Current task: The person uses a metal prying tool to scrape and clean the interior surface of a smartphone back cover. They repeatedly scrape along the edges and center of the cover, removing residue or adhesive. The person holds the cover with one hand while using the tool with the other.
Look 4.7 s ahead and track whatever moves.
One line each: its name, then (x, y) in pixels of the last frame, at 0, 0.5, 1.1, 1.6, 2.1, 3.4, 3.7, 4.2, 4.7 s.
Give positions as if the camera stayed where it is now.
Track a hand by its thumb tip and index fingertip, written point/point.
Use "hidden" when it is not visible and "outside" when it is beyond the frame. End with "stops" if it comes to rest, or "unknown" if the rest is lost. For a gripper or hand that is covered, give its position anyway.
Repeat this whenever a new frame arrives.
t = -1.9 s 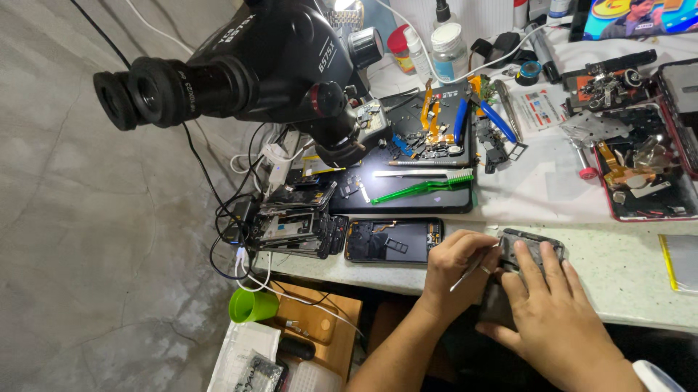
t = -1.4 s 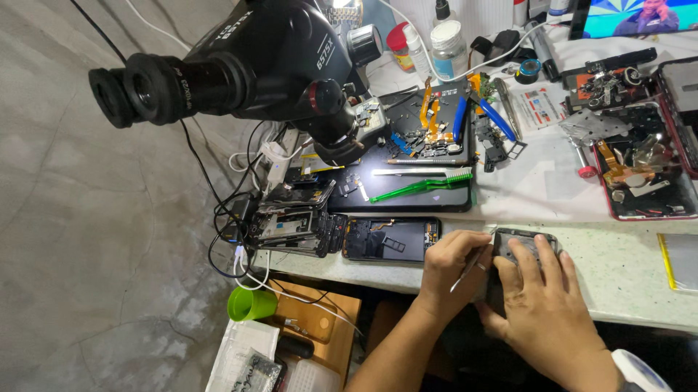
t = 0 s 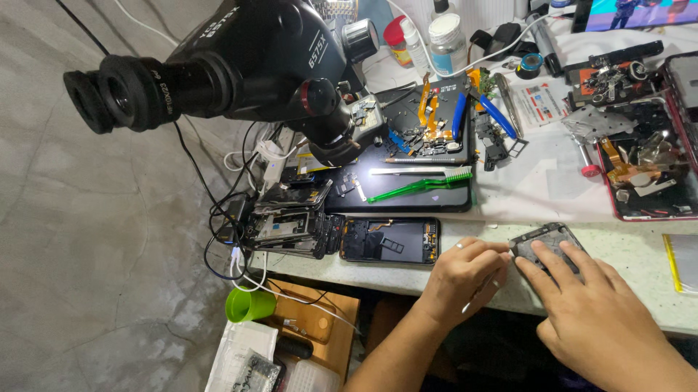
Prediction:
right hand: (559, 314)/(532, 255) (555, 314)/(531, 257) (557, 312)/(533, 257) (556, 313)/(532, 255) (555, 313)/(531, 256) (559, 325)/(522, 266) (561, 327)/(520, 270) (560, 325)/(527, 274) (560, 326)/(527, 272)

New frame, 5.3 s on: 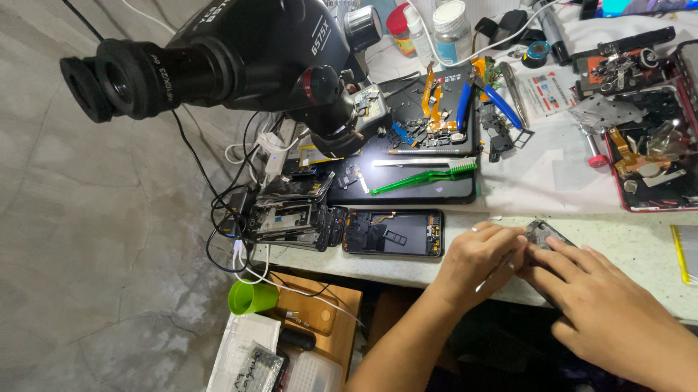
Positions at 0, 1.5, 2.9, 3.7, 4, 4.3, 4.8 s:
left hand: (518, 252)/(518, 242) (518, 265)/(510, 262) (516, 264)/(507, 260) (521, 253)/(517, 249) stops

